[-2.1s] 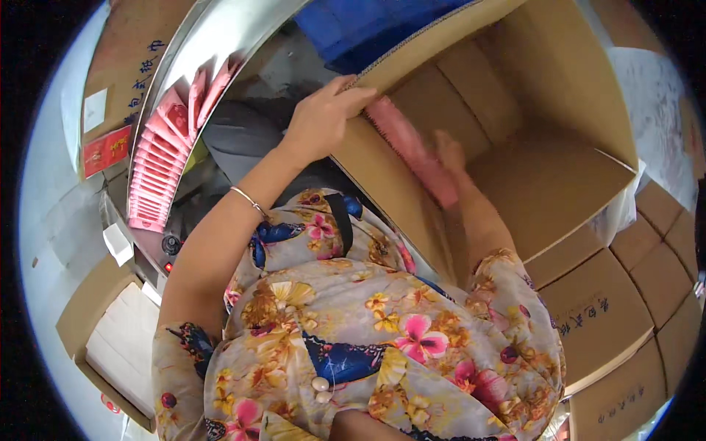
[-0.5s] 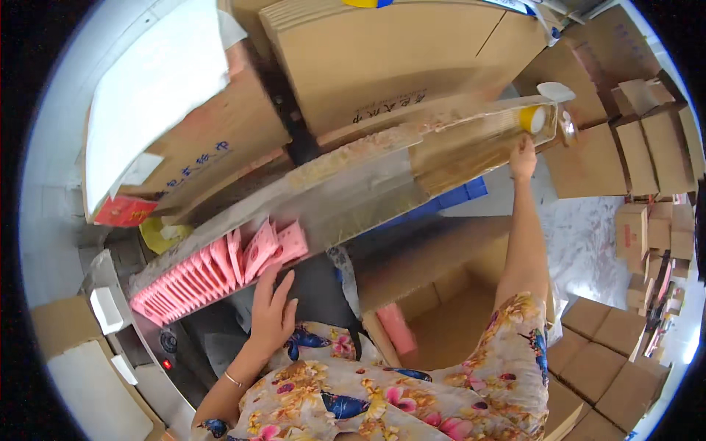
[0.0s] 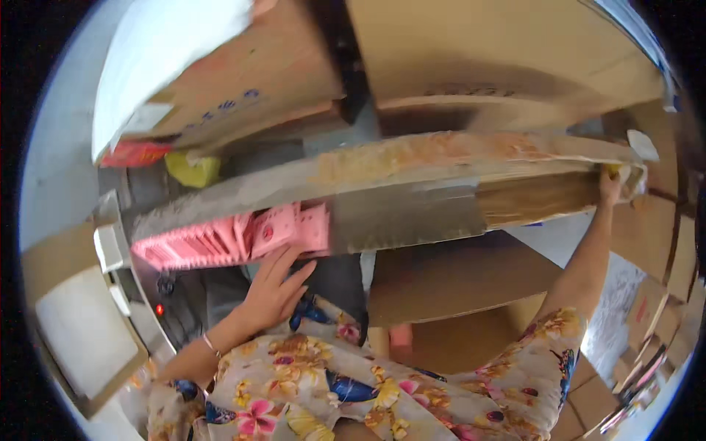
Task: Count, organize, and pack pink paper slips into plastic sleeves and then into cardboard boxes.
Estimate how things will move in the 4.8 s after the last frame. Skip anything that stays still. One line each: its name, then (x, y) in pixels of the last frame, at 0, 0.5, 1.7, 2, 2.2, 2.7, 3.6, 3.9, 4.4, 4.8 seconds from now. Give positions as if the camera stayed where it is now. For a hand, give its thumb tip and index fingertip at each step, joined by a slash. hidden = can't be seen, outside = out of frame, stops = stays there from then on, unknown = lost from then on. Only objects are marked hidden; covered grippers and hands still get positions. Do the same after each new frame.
yellow tape roll: (614, 173) (564, 172) (267, 247) stops
short stack of pink sleeves: hidden hidden (206, 413) (206, 413) (206, 413) (206, 413) (206, 413) (206, 413) (204, 403) (187, 399)
left hand: (298, 287)/(309, 261) (319, 274)/(312, 243) (209, 340)/(206, 330) (247, 394)/(247, 387) (256, 395)/(256, 388) (262, 400)/(259, 391) (215, 435)/(211, 434) (221, 434)/(220, 433) (217, 410)/(218, 409) (211, 396)/(204, 397)
right hand: (601, 161)/(613, 166) (555, 187)/(559, 177) (249, 277)/(244, 272) (239, 360)/(235, 362) (245, 369)/(243, 372) (247, 389)/(245, 386) (208, 355)/(208, 357) (202, 351)/(203, 354) (202, 366)/(201, 369) (189, 381)/(173, 369)

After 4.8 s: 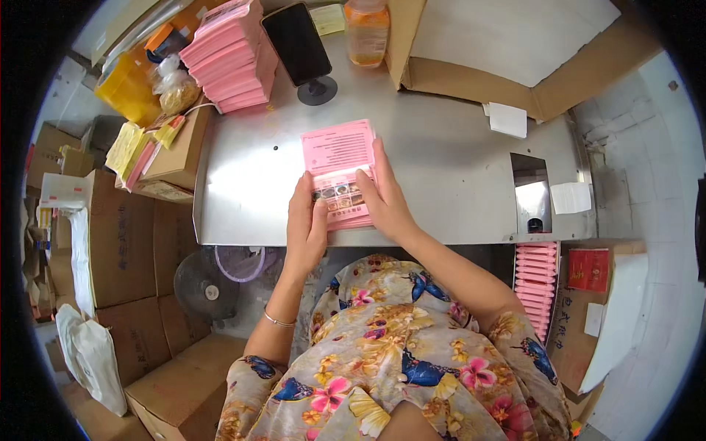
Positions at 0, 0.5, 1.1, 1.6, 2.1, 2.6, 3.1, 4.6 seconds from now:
pink printed sleeve: hidden hidden (393, 162) (438, 197) (441, 205) (442, 205) (442, 211) (475, 172)
left hand: (321, 203)/(306, 174) (327, 178)/(312, 147) (372, 168)/(373, 171) (436, 211)/(438, 206) (437, 219)/(442, 211) (439, 218)/(442, 212) (433, 220)/(438, 212) (468, 248)/(484, 197)
right hand: (361, 174)/(378, 139) (400, 181)/(405, 152) (534, 229)/(532, 216) (562, 206)/(566, 194) (558, 210)/(566, 197) (558, 208)/(566, 196) (563, 206)/(569, 193) (467, 195)/(463, 175)

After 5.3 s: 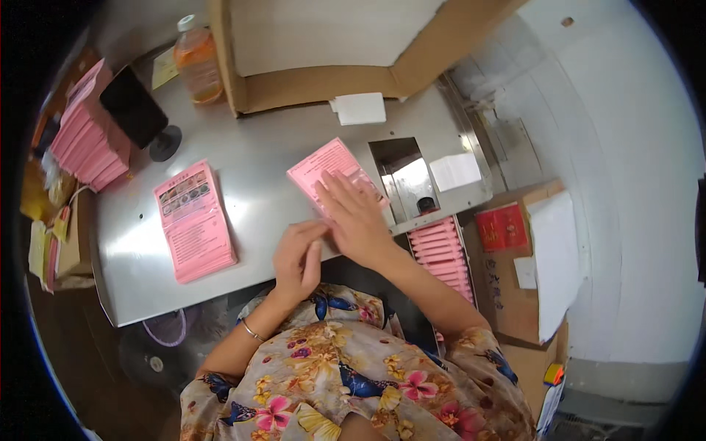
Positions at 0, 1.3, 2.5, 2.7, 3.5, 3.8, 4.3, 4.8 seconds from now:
pink printed sleeve: hidden hidden (341, 204) (338, 205) (333, 222) (333, 228) (353, 207) (386, 182)
folded white tissue bundle: hidden (449, 170) (337, 245) (345, 215) hidden hidden hidden hidden
folded white tissue bundle: hidden hidden hidden hidden (444, 178) (448, 170) (357, 212) hidden
left hand: (315, 241)/(323, 231) (317, 242)/(323, 240) (319, 247)/(329, 210) (337, 241)/(341, 195) (338, 235)/(337, 217) (321, 253)/(323, 228) (342, 232)/(350, 194) (221, 225)/(217, 192)
right hand: (333, 221)/(323, 188) (452, 178)/(454, 159) (349, 243)/(333, 233) (342, 218)/(328, 204) (445, 176)/(446, 166) (447, 179)/(450, 163) (357, 219)/(343, 206) (397, 189)/(384, 176)

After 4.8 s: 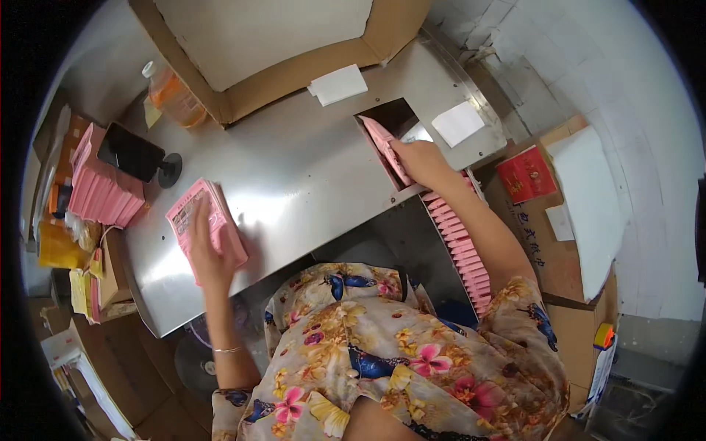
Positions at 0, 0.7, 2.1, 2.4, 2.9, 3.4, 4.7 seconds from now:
pink printed sleeve: (386, 150) (420, 156) hidden hidden hidden hidden hidden
pink printed sleeve: hidden (327, 206) (336, 179) (344, 195) (350, 200) (363, 174) (414, 148)
folded white tissue bundle: hidden (446, 133) (323, 174) hidden hidden hidden hidden
folded white tissue bundle: hidden hidden hidden (445, 136) (461, 120) (362, 216) hidden
folded white tissue bundle: hidden hidden hidden (433, 134) (433, 134) (433, 134) (455, 164)
left hand: (228, 229)/(215, 201) (327, 223)/(330, 214) (334, 202)/(322, 178) (341, 205)/(332, 197) (333, 223)/(327, 200) (353, 214)/(346, 173) (212, 236)/(208, 234)
right hand: (398, 155)/(382, 144) (448, 136)/(447, 122) (417, 141)/(411, 128) (446, 140)/(446, 124) (460, 132)/(452, 113) (376, 213)/(348, 211) (464, 173)/(453, 143)

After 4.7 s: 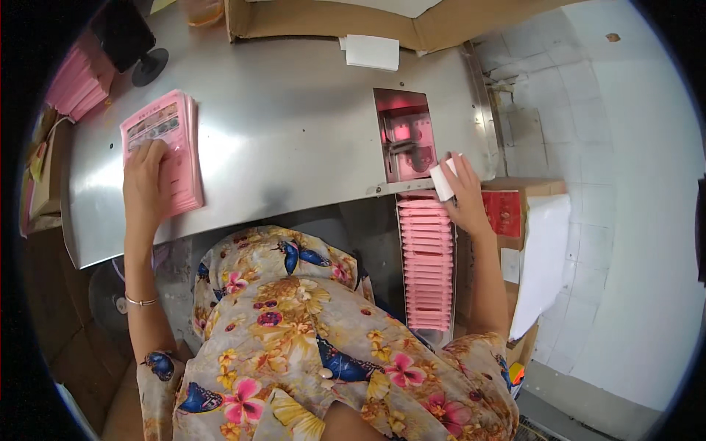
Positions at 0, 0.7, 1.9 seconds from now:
pink printed sleeve: (158, 151) (309, 171) (307, 160)
folded white tissue bundle: (445, 179) (400, 169) hidden
left hand: (168, 159)/(164, 157) (288, 190)/(297, 160) (307, 166)/(305, 146)
right hand: (446, 189)/(449, 158) (395, 172)/(395, 143) (396, 133)/(382, 120)

